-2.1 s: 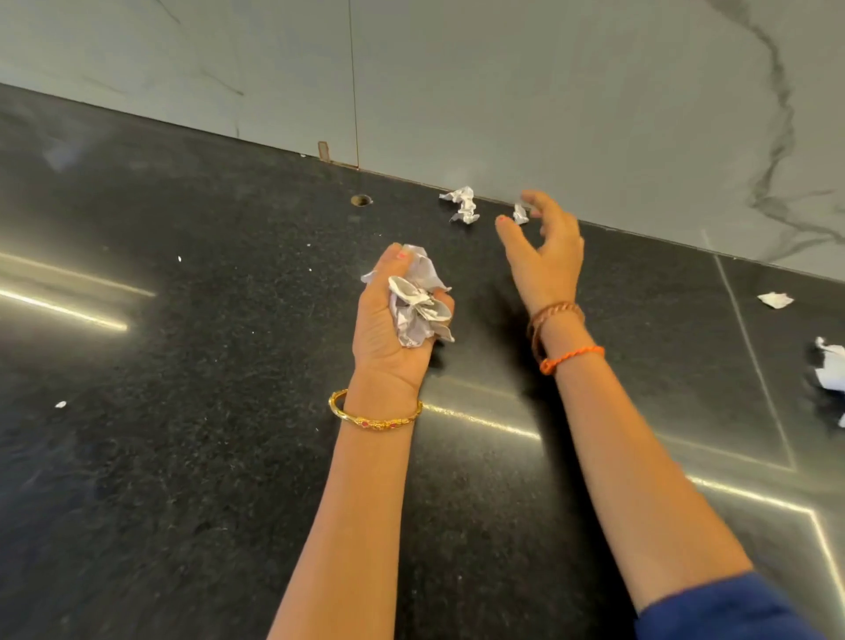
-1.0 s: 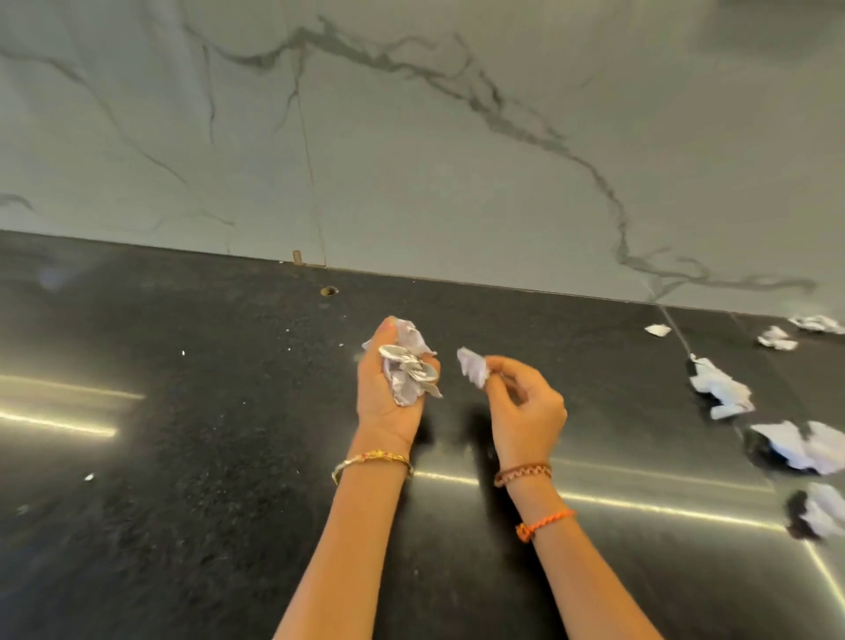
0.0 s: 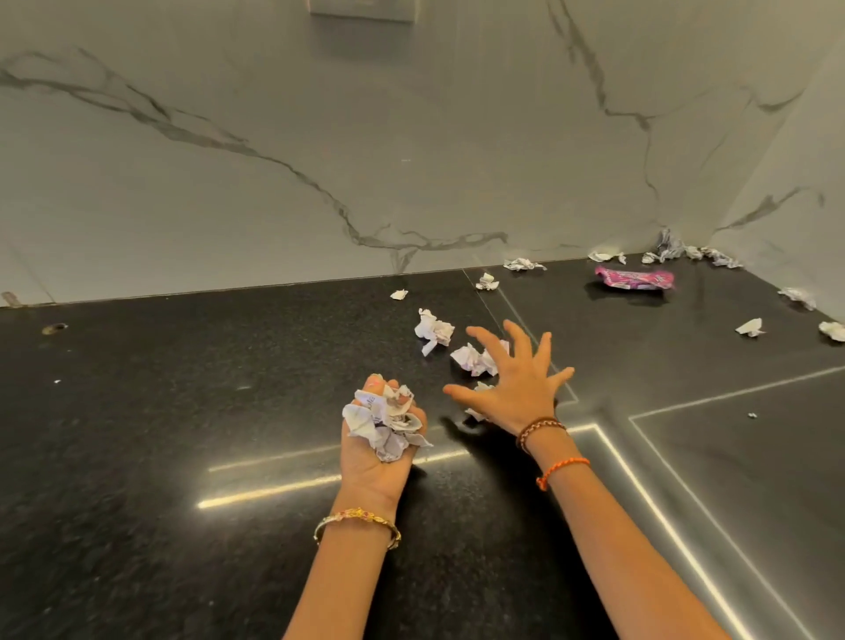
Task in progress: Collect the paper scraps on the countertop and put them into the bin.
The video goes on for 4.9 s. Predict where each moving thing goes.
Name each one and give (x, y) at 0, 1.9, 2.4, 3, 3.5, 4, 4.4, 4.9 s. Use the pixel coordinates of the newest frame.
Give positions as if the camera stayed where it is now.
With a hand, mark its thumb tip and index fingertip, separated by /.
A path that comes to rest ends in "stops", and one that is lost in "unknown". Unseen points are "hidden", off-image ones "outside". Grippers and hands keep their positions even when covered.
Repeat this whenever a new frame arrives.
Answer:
first bunch of crumpled white paper: (384, 421) hidden hidden outside hidden hidden hidden hidden
twisted white paper scrap: (433, 331) (433, 331) (433, 331) (433, 331) (433, 331) (433, 331) (433, 331) (414, 308)

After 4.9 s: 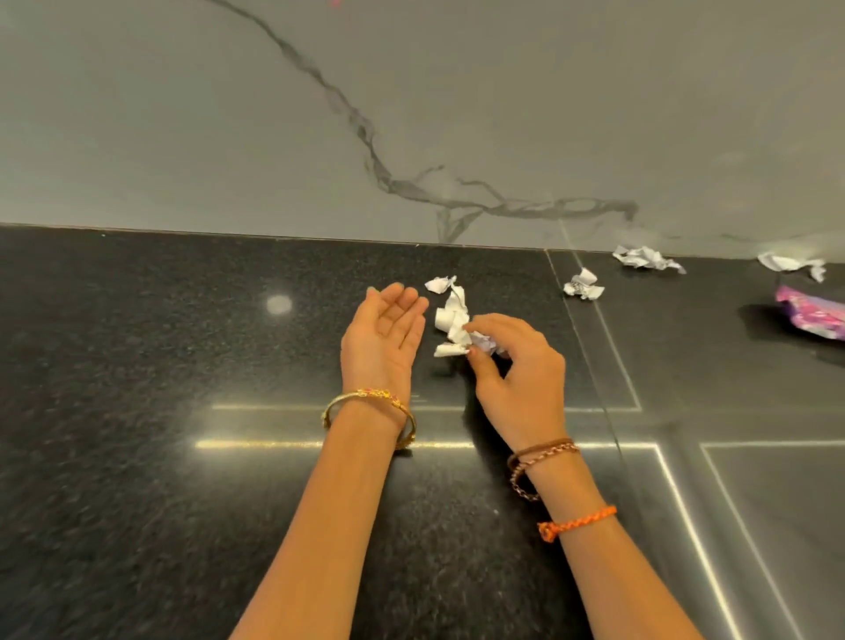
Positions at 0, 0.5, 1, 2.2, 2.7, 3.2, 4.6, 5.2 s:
twisted white paper scrap: (456, 323) (453, 310) (463, 333) (395, 329) hidden hidden hidden hidden
small flat white paper scrap: (440, 284) (440, 284) (440, 284) (442, 286) (464, 384) hidden hidden hidden
long crumpled paper scrap: (647, 260) (647, 260) (647, 260) (647, 260) (647, 260) (647, 260) (647, 260) (698, 290)
second bunch of crumpled white paper: hidden (404, 338) (370, 339) (384, 333) (450, 386) (528, 379) (600, 305) (630, 317)
left hand: (379, 285)/(409, 284) (383, 286)/(419, 285) (329, 276)/(373, 268) (357, 273)/(374, 270) (442, 328)/(454, 344) (522, 326)/(541, 341) (580, 258)/(605, 255) (623, 271)/(652, 269)
right hand: (473, 346)/(463, 324) (413, 340)/(409, 326) (444, 340)/(438, 316) (452, 281)/(438, 277) (479, 402)/(474, 374) (554, 371)/(545, 339) (617, 269)/(616, 243) (679, 290)/(668, 266)

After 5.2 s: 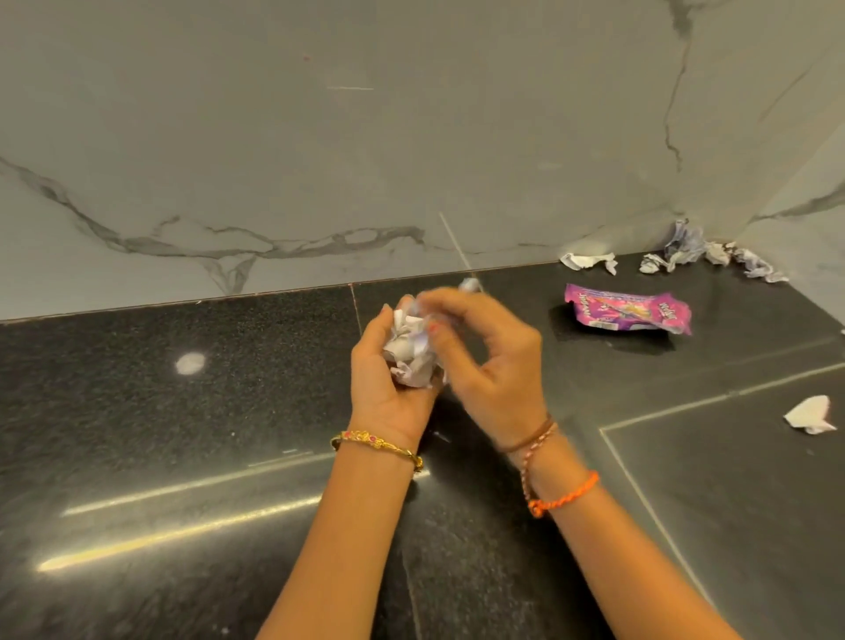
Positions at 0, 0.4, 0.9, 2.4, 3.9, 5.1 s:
second bunch of crumpled white paper: (412, 348) (425, 343) (476, 357) (712, 396) (694, 385) (654, 324)
pink and purple wrapper: (627, 310) (627, 310) (599, 285) (700, 355) (673, 339) (647, 282)
folded white paper scrap: (809, 414) (809, 414) (809, 414) (819, 372) hidden hidden
left hand: (398, 300)/(420, 295) (412, 293)/(431, 295) (467, 304)/(494, 306) (706, 332)/(729, 341) (696, 311)/(742, 327) (661, 261)/(674, 266)
right hand: (426, 319)/(412, 294) (529, 287)/(535, 251) (609, 300)/(611, 309) (815, 378)/(813, 368) (729, 347)/(706, 333) (686, 282)/(676, 275)

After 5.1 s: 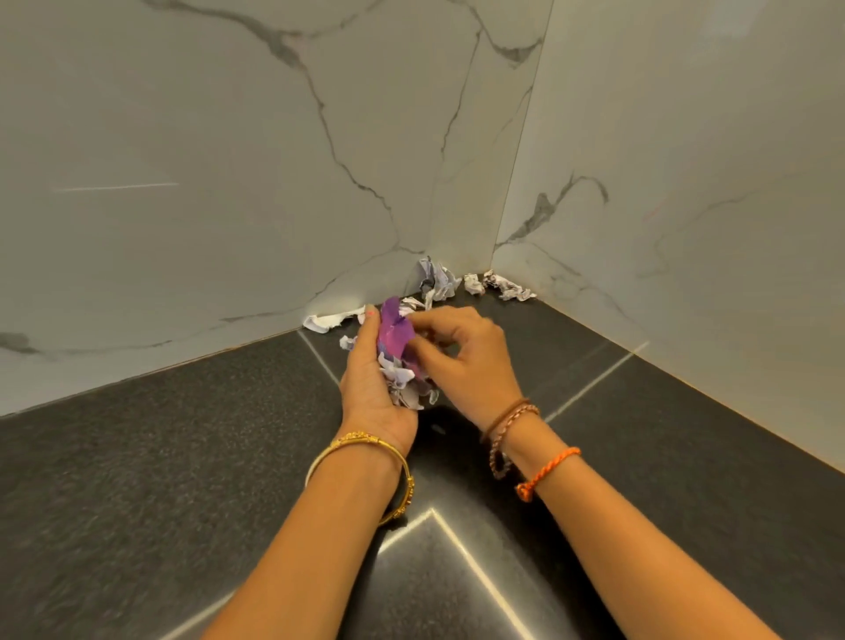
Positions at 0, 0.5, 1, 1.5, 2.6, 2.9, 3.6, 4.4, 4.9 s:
second bunch of crumpled white paper: (401, 377) (355, 355) (358, 359) (336, 343) (335, 338) (341, 344) (423, 338) (392, 319) (410, 326)
pink and purple wrapper: (395, 330) (358, 327) (362, 327) (346, 318) (336, 306) (353, 320) (439, 332) (401, 304) (421, 309)
large crumpled grayish paper: (437, 278) (433, 280) (407, 275) (321, 284) (327, 257) hidden hidden hidden hidden
long crumpled printed paper scrap: (508, 286) (508, 286) (508, 286) (508, 286) (508, 286) (508, 286) (492, 282) (402, 254) hidden
left hand: (379, 306)/(408, 308) (348, 303)/(345, 312) (347, 299)/(349, 305) (327, 287)/(325, 286) (314, 276)/(330, 280) (343, 295)/(329, 296) (431, 301)/(417, 297) (392, 276)/(389, 275) (413, 281)/(415, 278)
right hand: (397, 325)/(390, 319) (412, 301)/(421, 273) (396, 278)/(405, 270) (350, 287)/(341, 282) (336, 293)/(330, 273) (341, 320)/(332, 305) (470, 294)/(484, 270) (405, 272)/(402, 251) (452, 250)/(439, 270)

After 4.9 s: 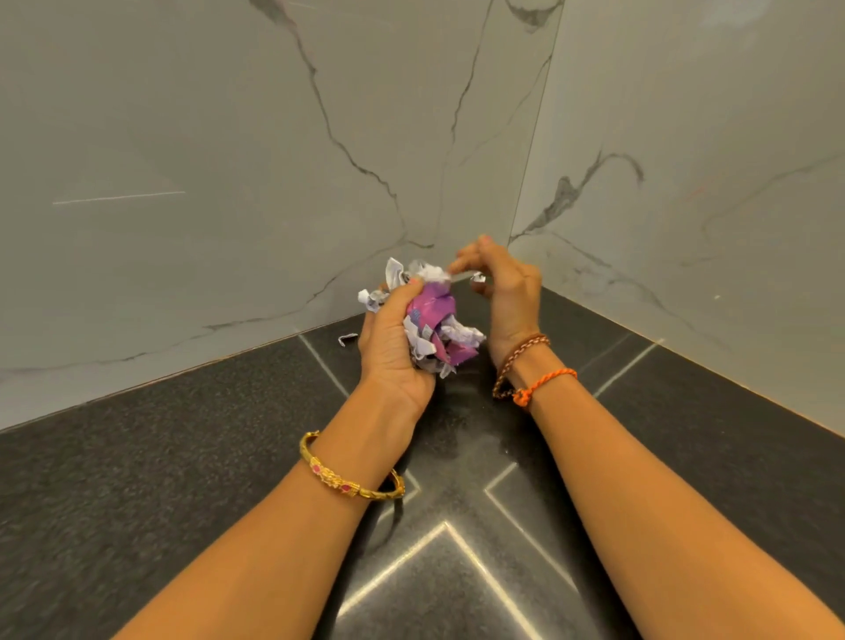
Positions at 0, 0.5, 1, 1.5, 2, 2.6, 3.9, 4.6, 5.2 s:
second bunch of crumpled white paper: (422, 330) (412, 324) (407, 320) (394, 331) (338, 418) (254, 384) hidden hidden outside
pink and purple wrapper: (434, 310) (423, 302) (416, 296) (404, 311) (346, 388) (245, 362) hidden hidden outside
left hand: (425, 278)/(427, 275) (412, 276)/(408, 278) (404, 270)/(401, 261) (387, 279)/(375, 274) (335, 349)/(338, 340) (245, 321)/(242, 314) unknown
right hand: (469, 240)/(454, 263) (460, 270)/(496, 270) (470, 257)/(480, 261) (465, 283)/(467, 273) (350, 367)/(333, 345) (357, 326)/(361, 300) unknown

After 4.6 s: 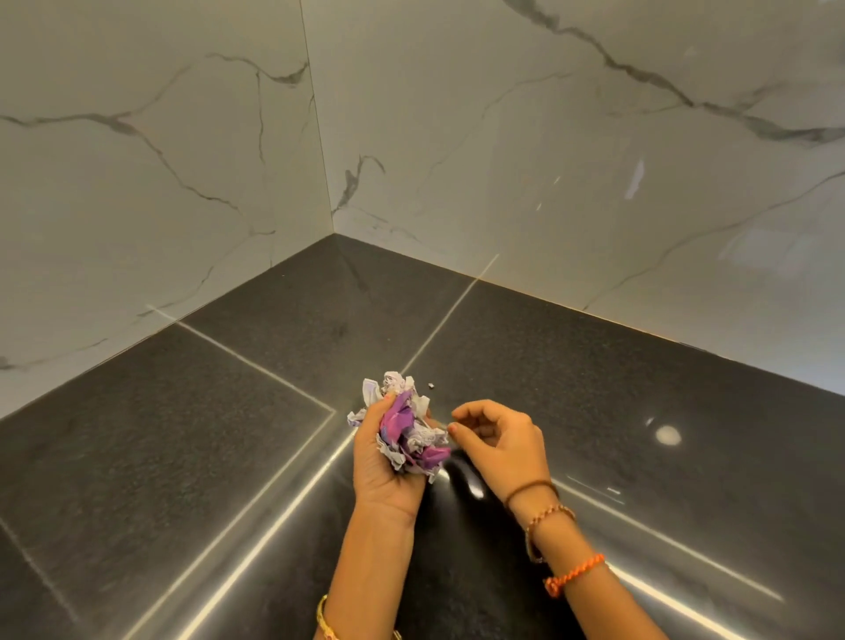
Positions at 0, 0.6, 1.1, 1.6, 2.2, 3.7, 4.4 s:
second bunch of crumpled white paper: (403, 429) (397, 426) (389, 425) (364, 421) (375, 422) (390, 425) (548, 514)
pink and purple wrapper: (399, 420) (388, 415) (380, 414) (353, 412) (368, 416) (384, 416) (544, 501)
left hand: (404, 390)/(406, 384) (390, 387)/(400, 378) (380, 384)/(397, 378) (354, 382)/(375, 376) (368, 385)/(384, 372) (385, 384)/(399, 376) (540, 462)/(565, 464)
right hand: (447, 424)/(445, 416) (446, 397)/(444, 393) (454, 393)/(452, 365) (421, 459)/(407, 408) (462, 420)/(433, 406) (461, 467)/(477, 459) (716, 598)/(663, 516)

